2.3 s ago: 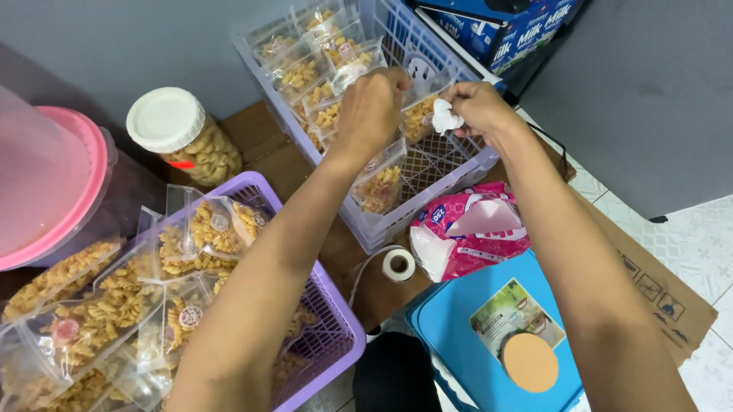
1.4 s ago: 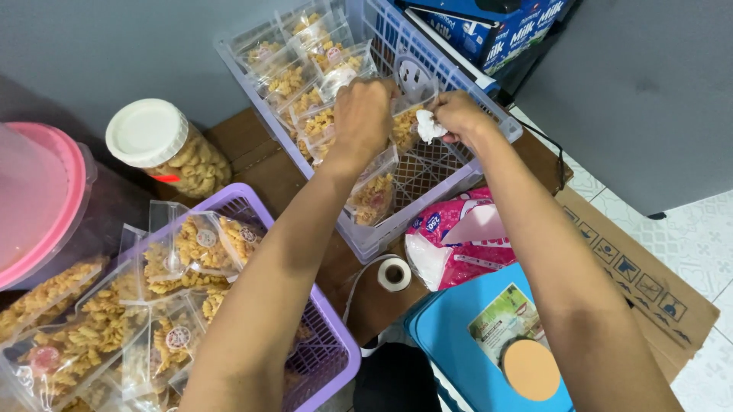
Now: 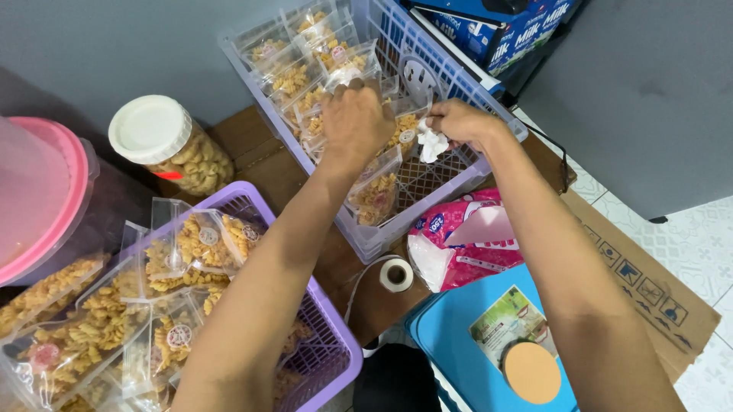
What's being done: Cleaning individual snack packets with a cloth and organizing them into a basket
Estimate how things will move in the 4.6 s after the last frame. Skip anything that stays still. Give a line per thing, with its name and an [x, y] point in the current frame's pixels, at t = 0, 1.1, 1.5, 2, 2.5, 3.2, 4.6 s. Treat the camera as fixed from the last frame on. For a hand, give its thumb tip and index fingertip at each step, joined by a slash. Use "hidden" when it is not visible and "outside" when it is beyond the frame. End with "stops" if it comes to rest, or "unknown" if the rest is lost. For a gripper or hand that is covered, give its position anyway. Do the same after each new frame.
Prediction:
crumpled white tissue: [431, 142] [394, 153] [314, 243] [280, 293] [201, 388] outside outside
clear packet of yellow snacks: [403, 129] [394, 135] stops
clear packet of yellow snacks: [239, 235] [239, 235] [239, 235] [229, 245] [199, 388] outside outside
left hand: [387, 115]/[375, 108] [295, 128]/[288, 127] [227, 266]/[202, 269] [231, 272]/[236, 268] [87, 383]/[134, 394] outside outside
right hand: [427, 119]/[424, 120] [404, 108]/[410, 100] [318, 205]/[318, 190] [279, 258]/[281, 247] [181, 341]/[169, 339] outside outside

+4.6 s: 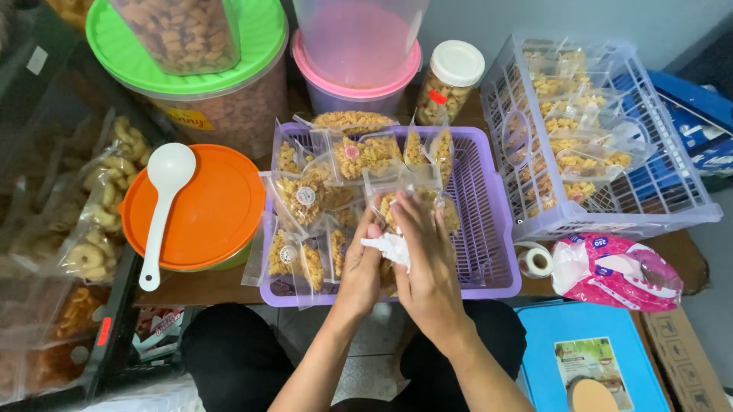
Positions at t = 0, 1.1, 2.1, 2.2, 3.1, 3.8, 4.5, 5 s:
crumpled white tissue: [391, 247] [366, 300] [424, 214] [430, 206] [432, 260] [432, 279] [403, 281] [373, 259]
clear packet of yellow snacks: [392, 212] [372, 210] [401, 239] [401, 236] [384, 227] [398, 230] [373, 240] [389, 243]
left hand: [376, 229]/[382, 195] [340, 215]/[337, 194] [390, 228]/[396, 193] [382, 224]/[387, 188] [354, 223]/[353, 200] [379, 226]/[365, 188] [346, 222]/[399, 207] [355, 217]/[409, 206]
right hand: [404, 249]/[395, 206] [384, 295]/[366, 266] [422, 219]/[429, 172] [428, 210]/[433, 166] [428, 263]/[427, 237] [430, 285]/[423, 241] [405, 279]/[407, 236] [395, 265]/[382, 218]

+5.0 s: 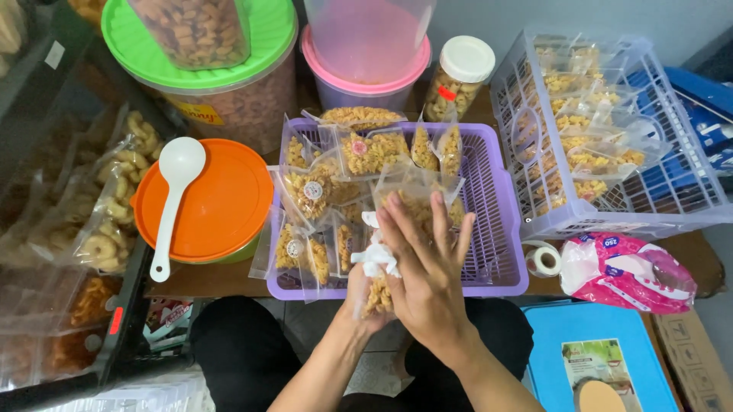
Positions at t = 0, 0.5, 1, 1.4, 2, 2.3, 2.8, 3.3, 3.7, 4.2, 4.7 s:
crumpled white tissue: [376, 254] [409, 220] [397, 265] [384, 286] [474, 256] [553, 256] outside [715, 188] [669, 192] [662, 192] [640, 198]
clear packet of yellow snacks: [392, 238] [385, 245] [371, 236] [381, 229] [446, 247] [512, 235] [657, 189] [658, 176] [620, 188] [602, 199] [594, 203]
left hand: [359, 212]/[413, 202] [356, 213]/[402, 207] [351, 217]/[397, 203] [362, 213]/[424, 211] [445, 256]/[435, 205] [510, 250]/[505, 200] [625, 189]/[626, 175] [663, 178]/[649, 169] [619, 173]/[602, 176] [588, 189]/[583, 183] [584, 189]/[580, 185]
right hand: [397, 261]/[385, 213] [410, 227]/[406, 182] [402, 266]/[405, 226] [394, 285]/[396, 247] [477, 258]/[477, 219] [525, 243]/[546, 215] [702, 198]/[716, 187] [683, 175]/[695, 166] [641, 187]/[649, 185] [644, 190]/[643, 179] [624, 199]/[617, 196]

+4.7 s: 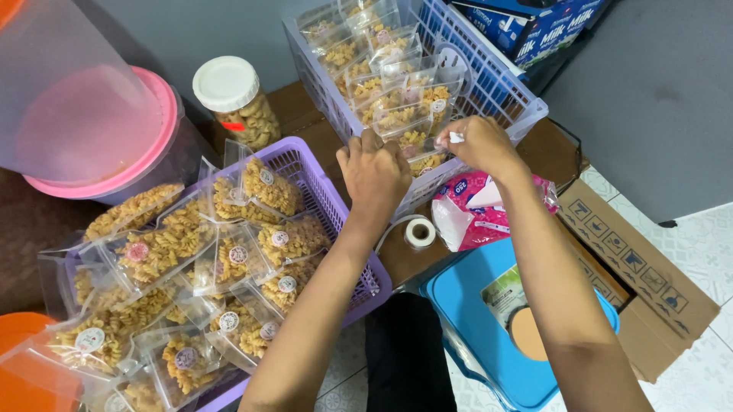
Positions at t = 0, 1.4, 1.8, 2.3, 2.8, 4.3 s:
crumpled white tissue: [456, 137] [296, 205] [282, 201] [287, 191] [252, 313] [142, 385]
clear packet of yellow snacks: [271, 187] [271, 187] [265, 180] [233, 202] [204, 334] [172, 376]
left hand: [398, 158]/[393, 156] [253, 192]/[223, 177] [257, 190]/[241, 186] [206, 216]/[204, 210] [93, 318]/[102, 303] [123, 393]/[158, 330]
right hand: [443, 145]/[437, 145] [280, 202]/[272, 194] [276, 192]/[265, 190] [273, 189]/[282, 149] [217, 295]/[219, 288] outside/[137, 389]

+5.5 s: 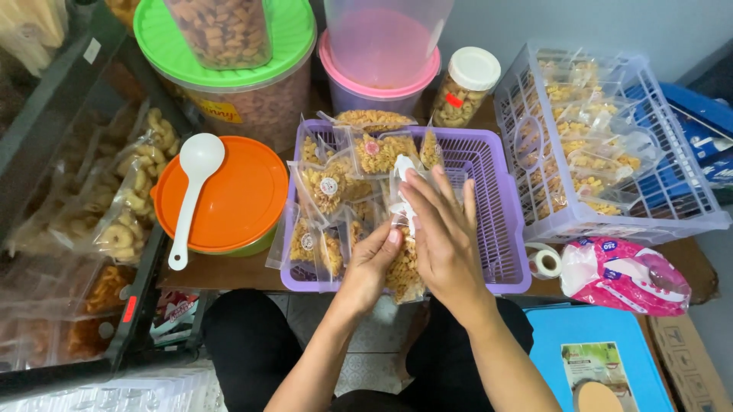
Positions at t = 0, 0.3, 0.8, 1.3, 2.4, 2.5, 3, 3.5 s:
crumpled white tissue: [403, 189] [438, 189] [382, 241] [421, 260] [424, 247] [426, 241] [400, 259] [407, 208]
clear packet of yellow snacks: [404, 243] [408, 233] [388, 207] [384, 215] [398, 234] [388, 230] [392, 231] [402, 248]
left hand: [405, 227]/[414, 204] [397, 222]/[405, 198] [361, 217]/[363, 198] [352, 213]/[355, 193] [377, 218]/[405, 208] [363, 219]/[369, 208] [371, 214]/[393, 216] [387, 226]/[409, 217]
right hand: [414, 218]/[398, 186] [438, 213]/[435, 176] [385, 286]/[377, 259] [422, 276]/[424, 239] [421, 276]/[425, 240] [425, 278]/[426, 242] [412, 289]/[400, 259] [426, 231]/[402, 203]

